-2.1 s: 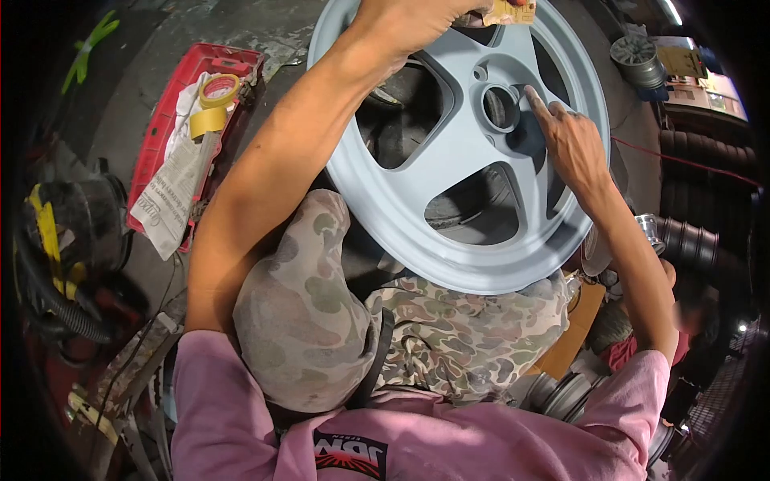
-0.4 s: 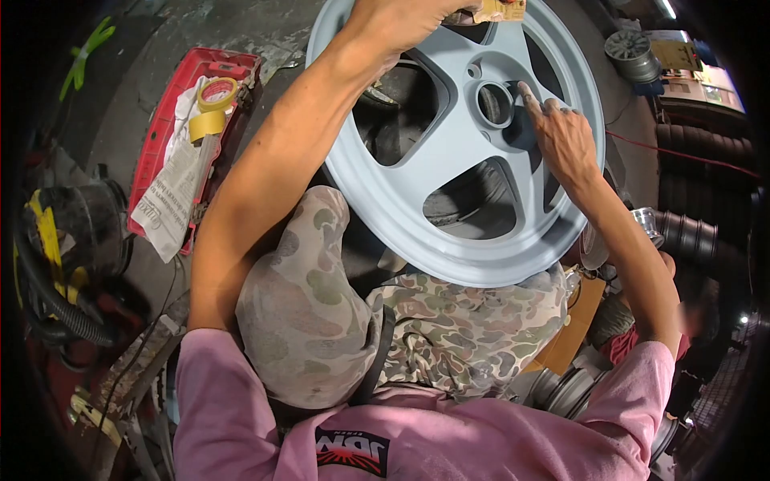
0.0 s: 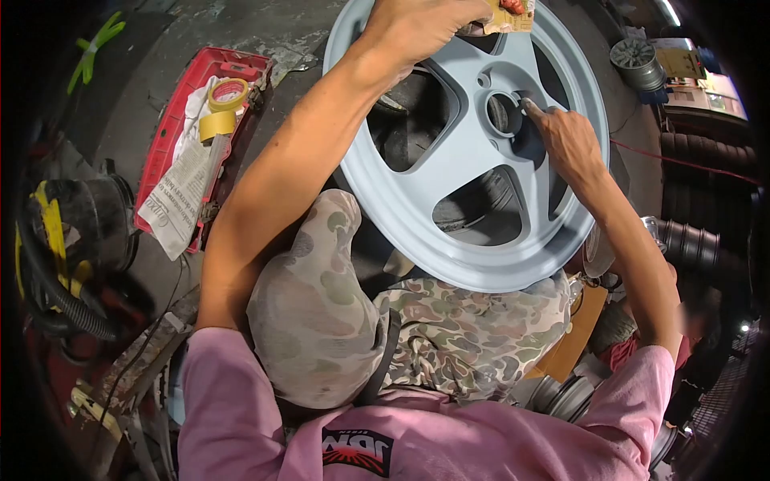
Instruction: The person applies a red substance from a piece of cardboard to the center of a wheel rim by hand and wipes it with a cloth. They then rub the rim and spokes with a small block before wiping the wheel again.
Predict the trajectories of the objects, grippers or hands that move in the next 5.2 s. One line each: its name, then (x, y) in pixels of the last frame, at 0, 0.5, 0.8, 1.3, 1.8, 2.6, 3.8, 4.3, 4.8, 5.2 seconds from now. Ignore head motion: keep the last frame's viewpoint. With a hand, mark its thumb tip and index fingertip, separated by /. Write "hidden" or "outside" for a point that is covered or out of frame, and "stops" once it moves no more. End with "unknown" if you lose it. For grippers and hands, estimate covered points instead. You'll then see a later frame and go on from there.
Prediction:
pale blue-grey five-spoke wheel rim: (485, 125) (485, 125) (485, 125) (485, 125) (485, 125) (485, 125) (485, 125) (485, 125) (485, 125) (468, 119)
cardboard piece with red putty and small blade: (509, 13) (509, 16) (509, 15) (511, 19) (519, 33) (513, 27) (514, 25) (514, 25) (502, 23) (388, 51)
left hand: (489, 8)/(488, 14) (496, 7)/(491, 10) (491, 7)/(489, 10) (500, 11)/(501, 5) (501, 23)/(506, 29) (496, 18)/(497, 20) (495, 18)/(495, 21) (499, 15)/(498, 16) (487, 10)/(482, 10) (368, 71)/(362, 76)
right hand: (544, 120)/(529, 95) (532, 109)/(525, 93) (538, 111)/(529, 93) (558, 142)/(541, 104) (544, 103)/(534, 70) (555, 129)/(534, 94) (539, 117)/(529, 93) (547, 122)/(534, 93) (581, 129)/(571, 95) (607, 122)/(610, 110)

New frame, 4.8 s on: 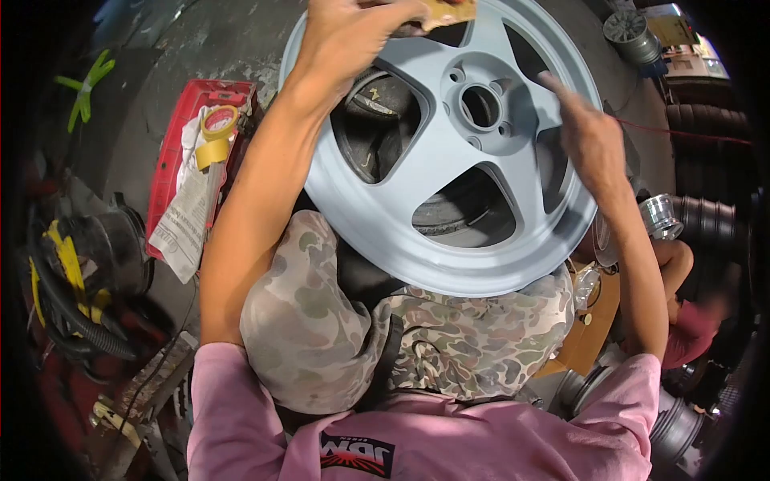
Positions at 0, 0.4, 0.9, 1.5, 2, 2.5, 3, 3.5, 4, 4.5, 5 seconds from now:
pale blue-grey five-spoke wheel rim: (462, 121) (454, 115) (467, 114) (459, 125) (467, 174) (446, 177) (494, 194) (494, 194) (469, 190) (469, 190) (428, 187)
cardboard piece with red putty and small blade: (449, 11) (336, 68) outside outside outside (366, 3) (564, 150) (559, 161) (426, 3) (431, 6) outside
left hand: (428, 2)/(425, 2) (318, 92)/(313, 98) outside outside (293, 4)/(304, 1) (333, 3)/(330, 7) (542, 144)/(533, 150) (535, 156)/(526, 161) (393, 3)/(398, 10) (397, 6)/(399, 12) outside
right hand: (568, 110)/(550, 75) (600, 99)/(603, 86) (598, 185)/(611, 178) (597, 194)/(608, 183) (580, 238)/(581, 213) (623, 252)/(624, 234) (579, 266)/(582, 247) (559, 222)/(564, 197) (462, 229)/(435, 224) (454, 229)/(433, 220) (466, 248)/(450, 234)

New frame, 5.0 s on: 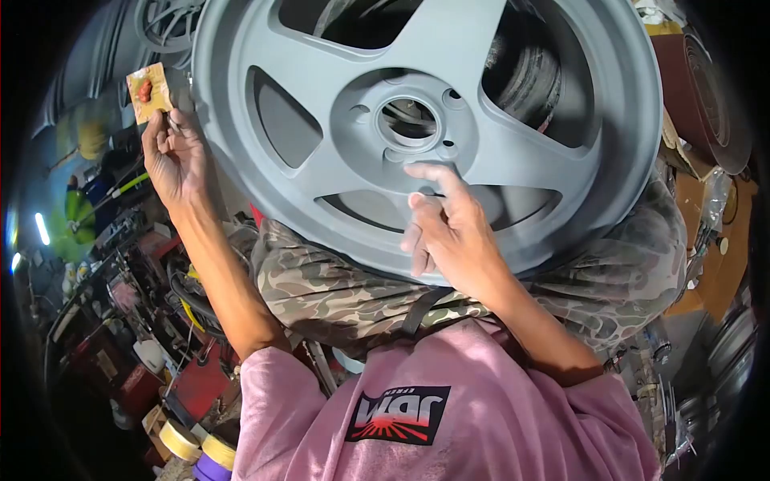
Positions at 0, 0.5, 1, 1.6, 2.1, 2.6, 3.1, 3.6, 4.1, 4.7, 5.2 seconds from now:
pale blue-grey five-spoke wheel rim: (417, 118) (422, 121) (422, 122) (420, 117) (418, 114) (398, 120) (368, 85) (380, 32) (362, 41) stops
cardboard piece with red putty and small blade: (148, 93) (155, 90) (158, 87) (155, 92) (173, 70) (197, 149) (162, 89) (179, 48) outside outside (180, 18)
left hand: (151, 123)/(153, 109) (156, 121)/(160, 109) (159, 118)/(162, 107) (158, 119)/(161, 110) (175, 93)/(177, 86) (196, 171)/(195, 144) (166, 109)/(169, 85) outside (183, 10)/outside (201, 21)/(213, 14) (165, 45)/(164, 38)
right hand: (419, 202)/(412, 183) (395, 189)/(391, 175) (394, 193)/(391, 177) (417, 197)/(410, 182) (645, 164)/(675, 117) (634, 155)/(661, 123) (646, 92)/(686, 60) (596, 150)/(661, 116) (554, 110)/(551, 45) outside outside

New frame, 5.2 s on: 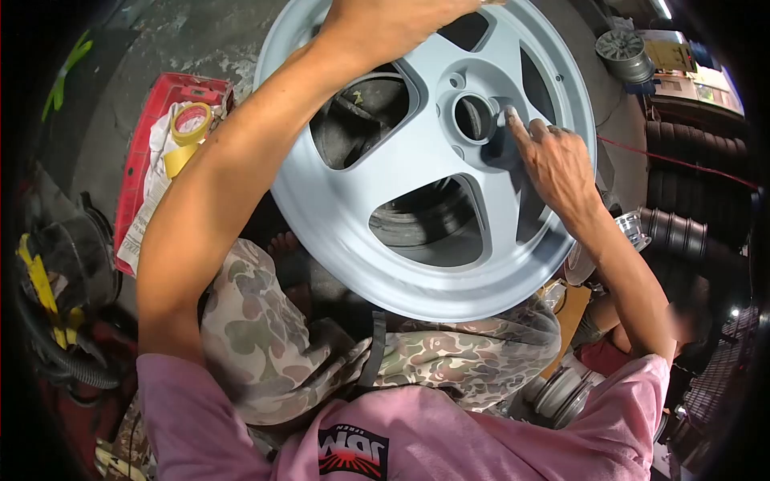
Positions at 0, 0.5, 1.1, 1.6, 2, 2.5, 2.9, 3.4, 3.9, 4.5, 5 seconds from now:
cardboard piece with red putty and small blade: (514, 17) (503, 3) outside outside outside outside outside outside (506, 5) (523, 32) (559, 46)
left hand: outside outside outside outside outside outside outside outside (501, 3)/outside (506, 33)/(500, 36) (533, 37)/(526, 46)
right hand: (531, 144)/(516, 111) (527, 131)/(516, 105) (531, 138)/(510, 106) (528, 135)/(520, 105) (531, 151)/(513, 114) (532, 136)/(510, 102) (532, 132)/(517, 103) (532, 142)/(510, 109) (535, 131)/(507, 100) (571, 171)/(561, 139) (575, 110)/(562, 81)

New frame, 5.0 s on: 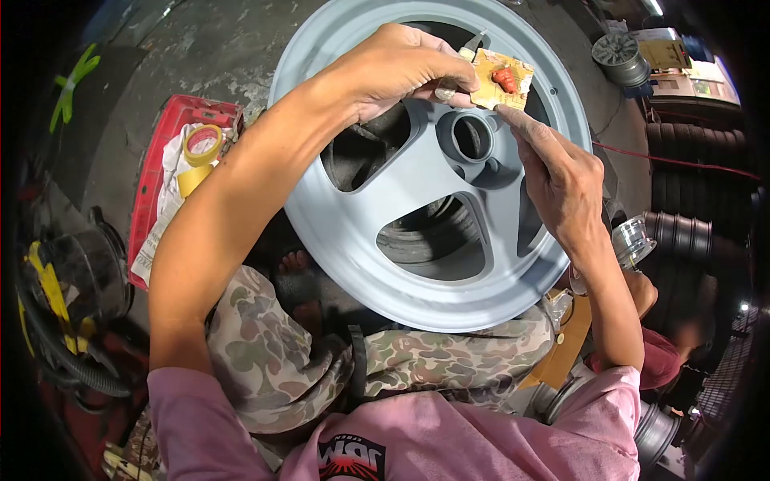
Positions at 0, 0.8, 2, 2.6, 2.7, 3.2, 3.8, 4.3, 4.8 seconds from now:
cardboard piece with red putty and small blade: (500, 81) (507, 42) (520, 40) (524, 37) (523, 33) (508, 26) (484, 42) (495, 46) (486, 17)
left hand: (473, 76)/(469, 85) (497, 44)/(474, 52) (519, 40)/(489, 46) (508, 34)/(480, 45) (510, 32)/(482, 43) (504, 28)/(488, 27) (458, 39)/(456, 46) (470, 41)/(467, 48) (466, 21)/(456, 32)
right hand: (524, 140)/(506, 115) (535, 139)/(517, 112) (546, 142)/(518, 108) (551, 148)/(528, 112) (552, 150)/(529, 112) (555, 173)/(543, 142) (527, 129)/(517, 101) (510, 106)/(499, 75) (515, 118)/(480, 82)

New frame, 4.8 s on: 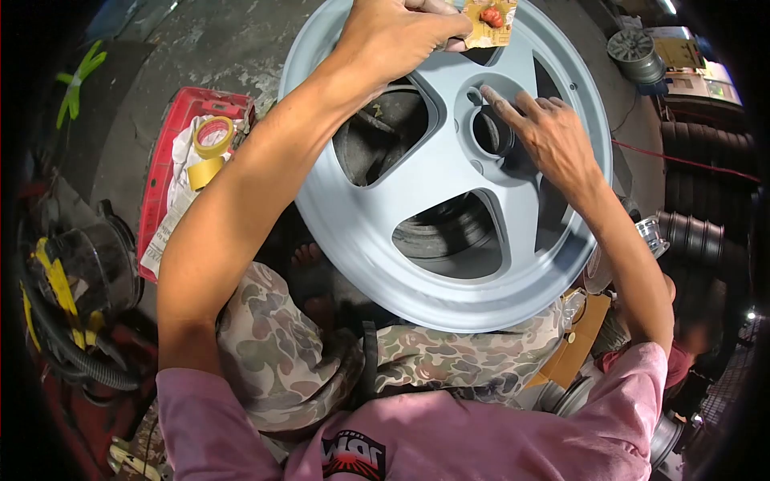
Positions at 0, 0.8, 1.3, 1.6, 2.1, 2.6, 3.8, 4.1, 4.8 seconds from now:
left hand: (470, 26)/(460, 37) (476, 25)/(466, 35) (493, 27)/(476, 36) (495, 28)/(478, 35) (480, 23)/(470, 33) (478, 22)/(466, 31) stops

